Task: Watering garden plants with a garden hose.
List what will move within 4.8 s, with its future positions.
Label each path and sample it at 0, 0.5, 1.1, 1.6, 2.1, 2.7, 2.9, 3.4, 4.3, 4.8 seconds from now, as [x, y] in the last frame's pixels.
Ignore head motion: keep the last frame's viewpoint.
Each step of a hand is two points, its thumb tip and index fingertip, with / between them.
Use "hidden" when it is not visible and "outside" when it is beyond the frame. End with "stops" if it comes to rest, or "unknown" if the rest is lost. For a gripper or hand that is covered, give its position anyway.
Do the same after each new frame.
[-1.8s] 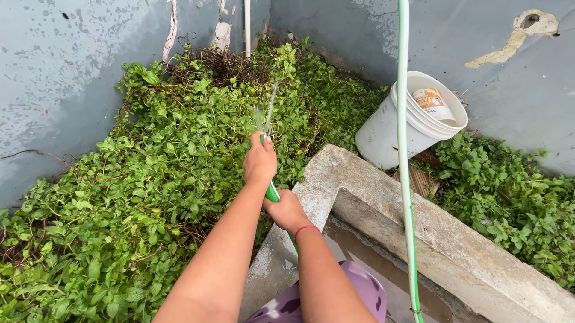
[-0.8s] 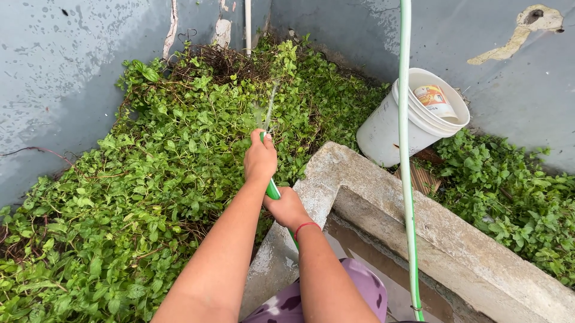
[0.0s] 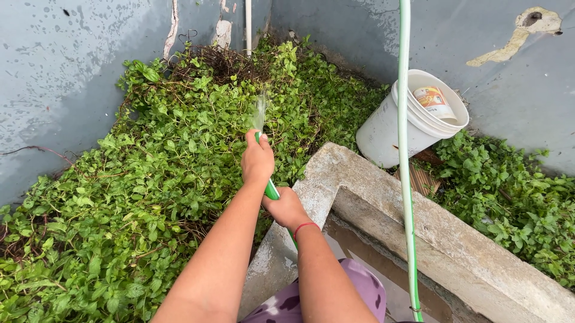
green and white garden hose: [271, 190] [269, 191] [263, 195] [264, 195] [263, 195] [258, 202] [257, 204] [253, 208] [227, 226] [229, 232]
left hand: [262, 137]/[256, 133] [250, 141]/[244, 138] [240, 150]/[234, 149] [243, 150]/[235, 150] [239, 152]/[232, 151] [228, 167]/[219, 166] [227, 172]/[217, 170] [221, 179]/[213, 184] [191, 193]/[198, 201] [182, 197]/[202, 204]
right hand: [262, 198]/[265, 205] [261, 200]/[267, 210] [257, 207]/[266, 215] [258, 207]/[266, 214] [257, 207]/[266, 214] [255, 215]/[261, 217] [256, 218]/[262, 220] [254, 222]/[259, 223] [232, 241]/[240, 240] [235, 248]/[244, 248]

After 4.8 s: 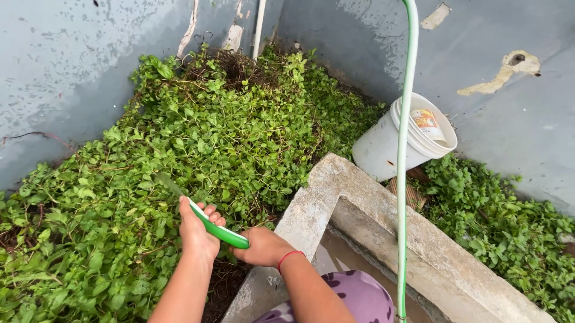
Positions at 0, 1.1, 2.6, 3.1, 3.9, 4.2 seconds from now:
green and white garden hose: [227, 236] [222, 242] [236, 231] [236, 234] [201, 236] [196, 237]
left hand: [181, 198]/[200, 206] [170, 223]/[193, 226] [189, 197]/[211, 206] [185, 197]/[208, 206] [140, 202]/[165, 210] [140, 200]/[162, 208]
right hand: [234, 253]/[241, 253] [243, 258]/[245, 255] [247, 249]/[252, 246] [240, 253]/[250, 253] [196, 259]/[212, 257] [191, 257]/[216, 263]

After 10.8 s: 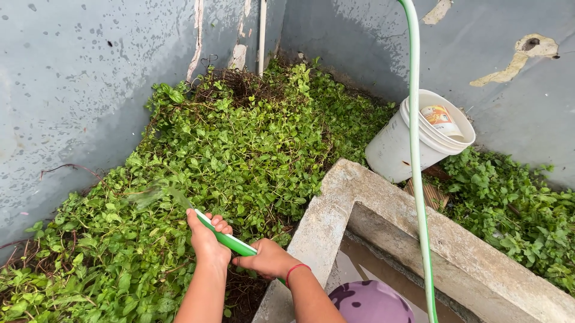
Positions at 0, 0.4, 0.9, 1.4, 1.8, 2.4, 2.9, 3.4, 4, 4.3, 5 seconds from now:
green and white garden hose: [235, 244] [236, 244] [234, 250] [226, 262] [229, 262] [240, 250] [248, 241] [266, 229] [270, 225] [270, 224] [295, 208]
left hand: [187, 210]/[208, 216] [187, 210]/[208, 216] [182, 212]/[202, 224] [174, 242]/[190, 245] [176, 244]/[193, 247] [199, 204]/[216, 216] [241, 182]/[247, 201] [284, 175]/[281, 198] [284, 169]/[284, 193] [277, 168]/[281, 190] [306, 153]/[305, 175]
right hand: [234, 263]/[252, 265] [234, 263]/[250, 265] [234, 267]/[252, 269] [238, 276]/[249, 277] [242, 277]/[251, 277] [241, 268]/[254, 272] [237, 260]/[254, 270] [252, 239]/[258, 250] [253, 231]/[258, 242] [253, 228]/[258, 241] [279, 212]/[282, 221]

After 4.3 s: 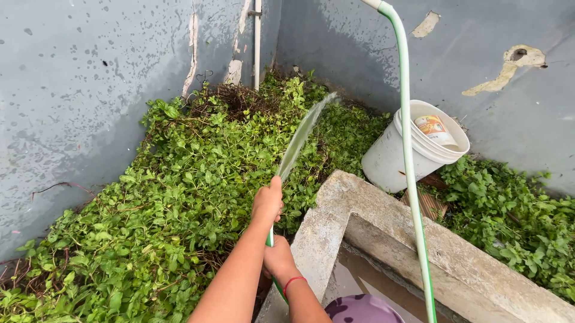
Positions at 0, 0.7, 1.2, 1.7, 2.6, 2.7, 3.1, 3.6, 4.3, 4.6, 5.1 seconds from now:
green and white garden hose: [270, 236] [295, 220] [304, 208] [288, 214] [287, 218] [287, 218] [288, 217] [292, 216] [301, 177] [305, 179] [310, 180]
left hand: [276, 179]/[281, 201] [305, 164]/[305, 186] [301, 152]/[306, 174] [272, 158]/[283, 180] [270, 165]/[281, 184] [271, 165]/[282, 184] [276, 167]/[285, 185] [296, 162]/[295, 188] [311, 167]/[305, 179] [314, 172]/[305, 179] [321, 175]/[310, 186]
right hand: [254, 241]/[259, 253] [279, 224]/[282, 233] [291, 208]/[294, 222] [278, 219]/[283, 223] [276, 224]/[280, 224] [275, 224]/[280, 225] [275, 220]/[280, 225] [276, 219]/[284, 223] [284, 214]/[284, 221] [284, 216]/[283, 223] [287, 212]/[285, 220]

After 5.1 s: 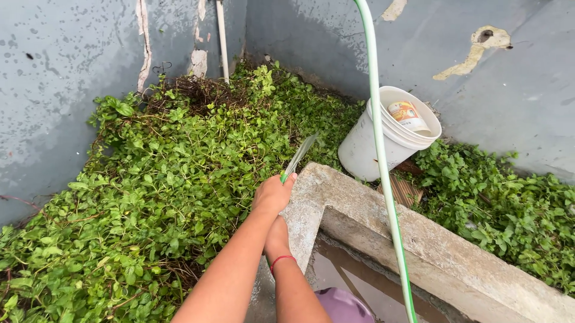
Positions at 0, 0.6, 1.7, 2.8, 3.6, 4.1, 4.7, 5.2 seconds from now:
green and white garden hose: [284, 179] [279, 175] [256, 225] [232, 252] [237, 249] [242, 247] [245, 243] [241, 248]
left hand: [294, 174]/[284, 185] [289, 169]/[282, 187] [245, 173]/[254, 196] [189, 221]/[210, 230] [203, 209]/[219, 223] [222, 199]/[231, 217] [249, 192]/[249, 214] [262, 212]/[253, 231]
right hand: [261, 214]/[260, 222] [260, 215]/[261, 223] [246, 228]/[254, 231] [233, 264]/[236, 260] [237, 264]/[239, 259] [236, 261]/[242, 259] [234, 256]/[240, 258] [229, 263]/[238, 270]

